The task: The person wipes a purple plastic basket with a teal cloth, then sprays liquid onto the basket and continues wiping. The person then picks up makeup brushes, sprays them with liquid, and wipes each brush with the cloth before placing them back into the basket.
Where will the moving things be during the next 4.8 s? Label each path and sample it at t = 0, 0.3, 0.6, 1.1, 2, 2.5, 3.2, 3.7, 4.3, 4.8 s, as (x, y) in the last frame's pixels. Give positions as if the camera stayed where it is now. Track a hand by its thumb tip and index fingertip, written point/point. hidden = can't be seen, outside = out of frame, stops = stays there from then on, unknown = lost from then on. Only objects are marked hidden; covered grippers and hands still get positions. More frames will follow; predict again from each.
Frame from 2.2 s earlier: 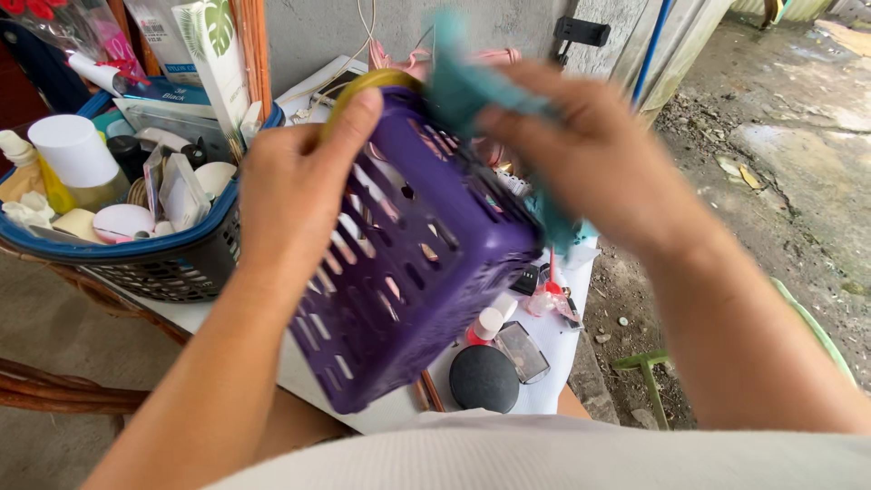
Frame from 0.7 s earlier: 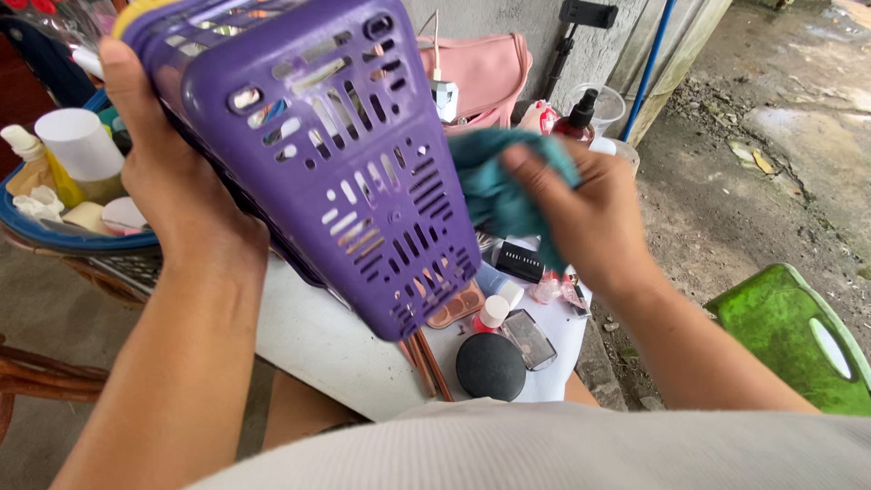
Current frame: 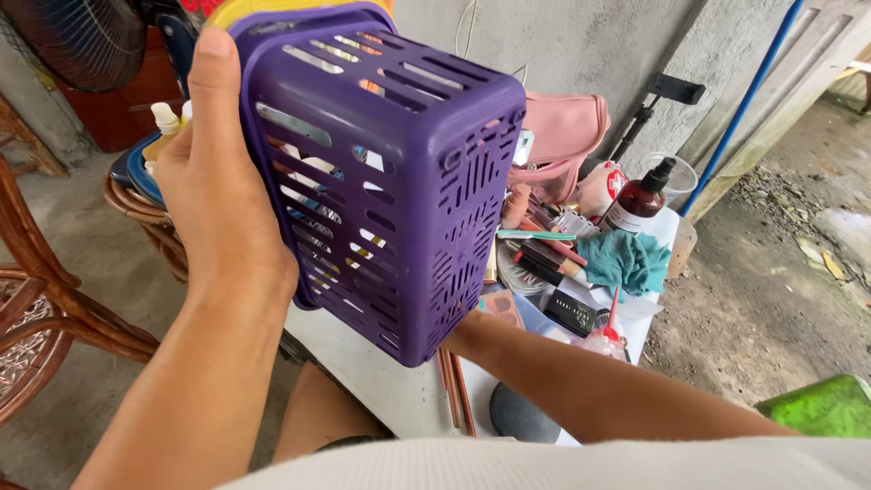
purple plastic basket with yellow handles: (374, 184) (395, 171) (480, 219) (514, 283) (346, 312) (333, 332) (386, 317) (380, 323) (387, 316) (369, 301)
teal wiping cloth: (542, 274) (530, 291) (691, 234) (732, 204) (694, 317) (637, 330) (692, 328) (639, 335) (624, 318) (673, 332)
purple and white toothbrush: hidden hidden (607, 116) (604, 162) (565, 239) (529, 258) (562, 256) (531, 251) (521, 231) (560, 241)
left hand: (203, 35)/(278, 68) (218, 27)/(297, 77) (383, 86)/(423, 123) (485, 119)/(500, 167) (432, 187)/(448, 194) (448, 200)/(464, 225) (458, 164)/(488, 197) (449, 169)/(480, 202) (456, 162)/(484, 191) (454, 139)/(479, 168)
right hand: (439, 303)/(426, 285) (487, 259)/(477, 241) (640, 200)/(630, 160) (678, 205)/(664, 163) (630, 306)/(602, 245) (601, 329)/(568, 250) (617, 310)/(586, 243) (590, 323)/(565, 257) (582, 306)/(562, 237) (615, 316)/(596, 255)

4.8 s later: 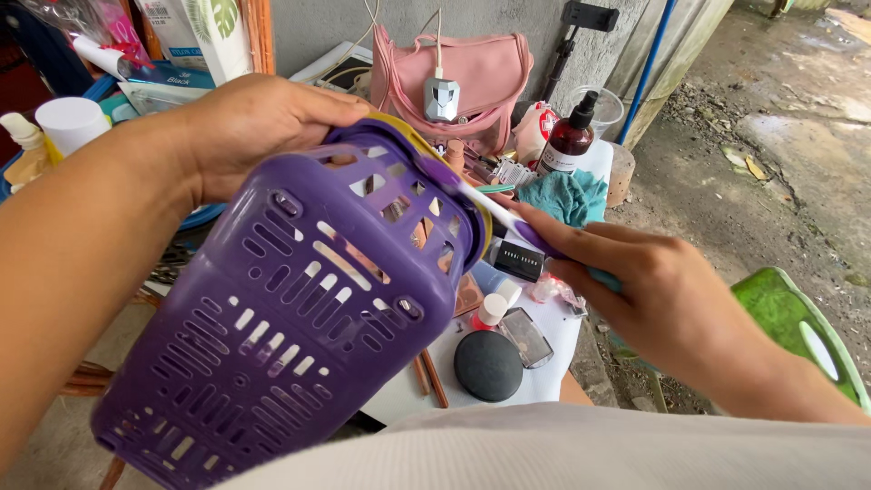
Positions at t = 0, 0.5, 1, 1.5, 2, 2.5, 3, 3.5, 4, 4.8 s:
purple plastic basket with yellow handles: (299, 299) (312, 286) (332, 261) (365, 237) (362, 220) (338, 247) (276, 242) (369, 244) (434, 256) (462, 259)
teal wiping cloth: (606, 279) (634, 290) (648, 292) (665, 307) (680, 312) (599, 306) (549, 302) (605, 309) (578, 206) (595, 182)
purple and white toothbrush: (487, 204) (512, 208) (530, 222) (546, 185) (524, 183) (452, 222) (379, 198) (451, 200) (442, 177) (485, 155)
left hand: (360, 109)/(397, 138) (373, 97)/(415, 127) (339, 70)/(377, 111) (324, 43)/(358, 78) (302, 135)/(331, 149) (258, 246)/(303, 206) (169, 165)/(217, 194) (237, 175)/(260, 185) (320, 176)/(347, 197) (306, 159)/(341, 169)
right hand: (551, 272)/(524, 213) (569, 275)/(539, 205) (590, 278)/(566, 226) (587, 243)/(571, 185) (576, 254)/(546, 198) (528, 283)/(493, 223) (475, 269)/(434, 210) (529, 258)/(500, 212) (551, 216)/(506, 178) (576, 183)/(537, 148)

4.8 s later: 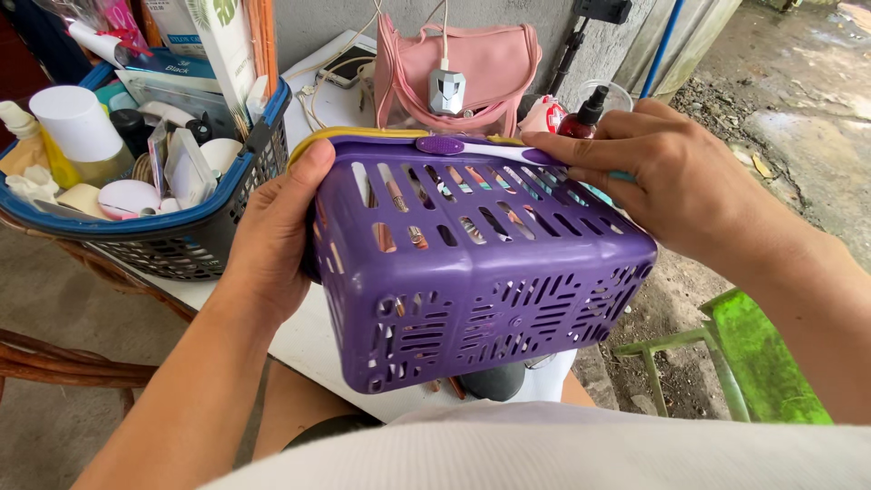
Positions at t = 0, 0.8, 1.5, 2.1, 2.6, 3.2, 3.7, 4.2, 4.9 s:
purple plastic basket with yellow handles: (470, 259) (420, 236) (415, 195) (369, 260) (390, 268) (382, 272) (386, 269) (419, 258) (442, 268)
teal wiping cloth: (610, 184) (727, 242) (562, 335) (583, 203) (558, 199) (549, 216) (552, 243) (472, 114) (454, 161)
purple and white toothbrush: (497, 151) (623, 90) (438, 234) (551, 108) (544, 91) (507, 143) (496, 169) hidden hidden
left hand: (311, 148)/(347, 160) (242, 158)/(292, 175) (258, 181)/(300, 185) (199, 201)/(241, 226) (231, 194)/(268, 223) (221, 191)/(264, 220) (227, 175)/(277, 202) (277, 156)/(321, 187) (322, 162)/(351, 211)
right hand: (590, 184)/(552, 146) (674, 181)/(656, 141) (535, 302)/(510, 232) (562, 159)/(568, 129) (520, 135)/(518, 132) (535, 168)/(530, 151) (523, 209)/(540, 195) (501, 126)/(477, 119) (471, 171)/(466, 161)

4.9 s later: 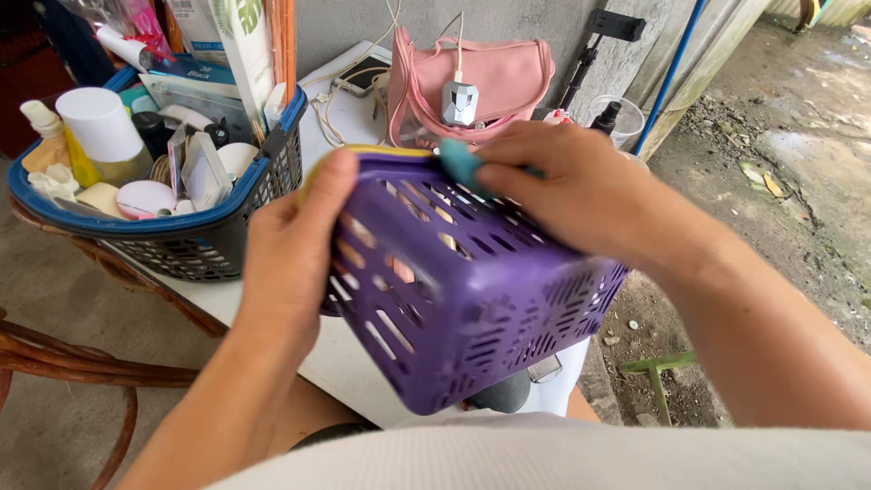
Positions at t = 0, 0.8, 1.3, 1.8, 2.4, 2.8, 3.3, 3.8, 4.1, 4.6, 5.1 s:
purple plastic basket with yellow handles: (456, 272) (464, 276) (438, 239) (454, 272) (504, 253) (483, 258) (422, 260) (427, 260) (421, 252) (441, 247) (408, 269)
teal wiping cloth: (470, 166) (522, 168) (603, 193) (461, 168) (576, 173) (572, 104) (470, 113) (542, 156) (452, 105) (485, 99) (441, 215)
left hand: (341, 165)/(366, 214) (369, 164)/(395, 197) (314, 133)/(347, 160) (367, 150)/(389, 184) (318, 171)/(367, 179) (422, 126)/(428, 117) (414, 78)/(405, 112) (400, 82)/(384, 152) (410, 85)/(404, 153) (401, 88)/(436, 128) (393, 69)/(408, 131)
right hand: (487, 177)/(481, 166) (505, 193)/(509, 191) (633, 180)/(605, 200) (464, 203)/(445, 174) (637, 160)/(597, 168) (579, 106)/(546, 124) (480, 171)/(465, 152) (550, 127)/(556, 119) (480, 172)/(457, 155) (508, 135)/(484, 135) (465, 280)/(433, 250)

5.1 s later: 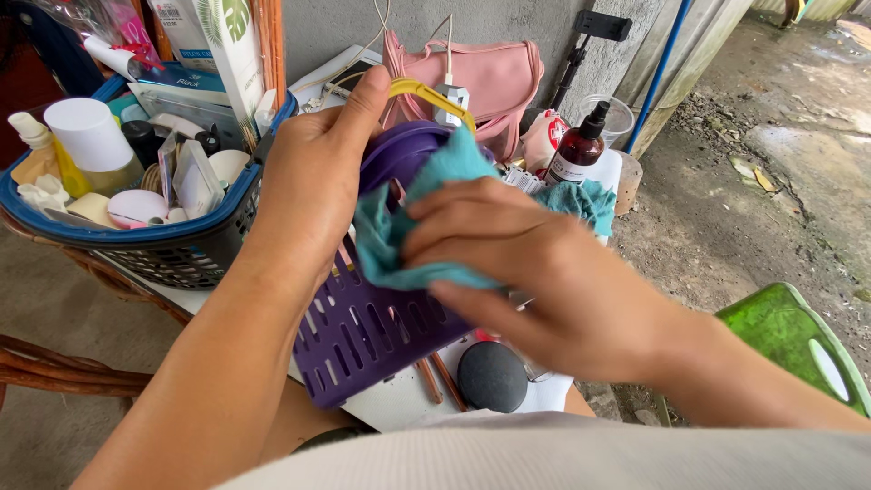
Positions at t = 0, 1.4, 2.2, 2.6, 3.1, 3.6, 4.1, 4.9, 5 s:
purple plastic basket with yellow handles: (395, 272) (412, 250) (397, 191) (434, 158) (421, 215) (424, 264) (428, 259) (422, 252) (431, 258)
teal wiping cloth: (422, 218) (490, 145) (518, 117) (577, 116) (587, 99) (425, 140) (448, 148) (562, 138) (501, 150)
left hand: (374, 76)/(393, 136) (396, 80)/(407, 121) (244, 10)/(303, 63) (295, 99)/(331, 82) (281, 78)/(307, 138) (321, 136)/(343, 203) (330, 138)/(342, 214) (243, 128)/(300, 196) (265, 130)/(310, 206)
right hand: (446, 281)/(414, 252) (509, 161)/(497, 149) (519, 227)/(525, 120) (514, 202)/(511, 77) (547, 98)/(538, 36) (454, 181)/(447, 165) (472, 175)/(460, 169) (583, 150)/(575, 163) (526, 160)/(518, 165)

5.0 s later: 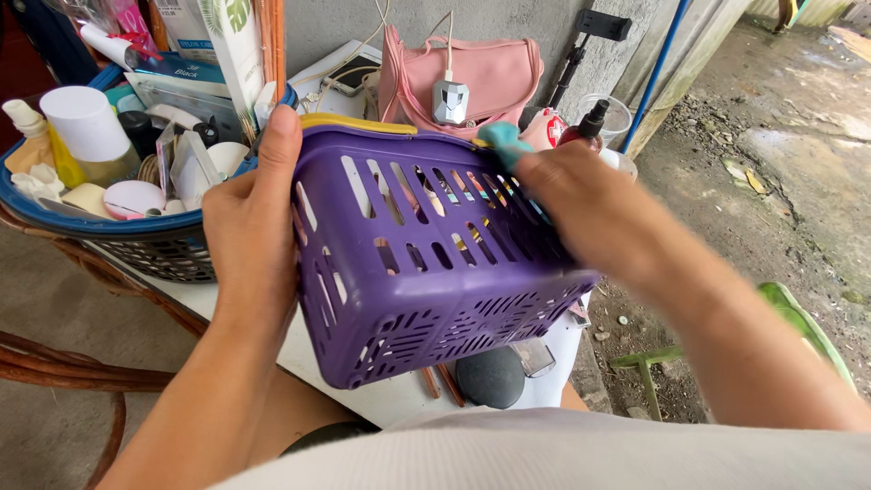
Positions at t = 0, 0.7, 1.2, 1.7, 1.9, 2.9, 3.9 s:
purple plastic basket with yellow handles: (435, 252) (437, 236) (442, 221) (443, 213) (444, 195) (455, 192) (422, 189)
teal wiping cloth: (506, 147) (634, 161) (439, 144) (575, 124) (595, 97) (634, 121) (443, 180)
left hand: (275, 120)/(316, 198) (269, 116)/(325, 175) (277, 151)/(332, 163) (254, 161)/(323, 161) (278, 181)/(344, 172) (198, 101)/(322, 112) (362, 230)/(346, 129)
right hand: (532, 157)/(523, 162) (672, 127)/(603, 159) (433, 242)/(412, 144) (597, 196)/(583, 136) (598, 174)/(586, 113) (664, 133)/(608, 134) (571, 137)/(556, 106)

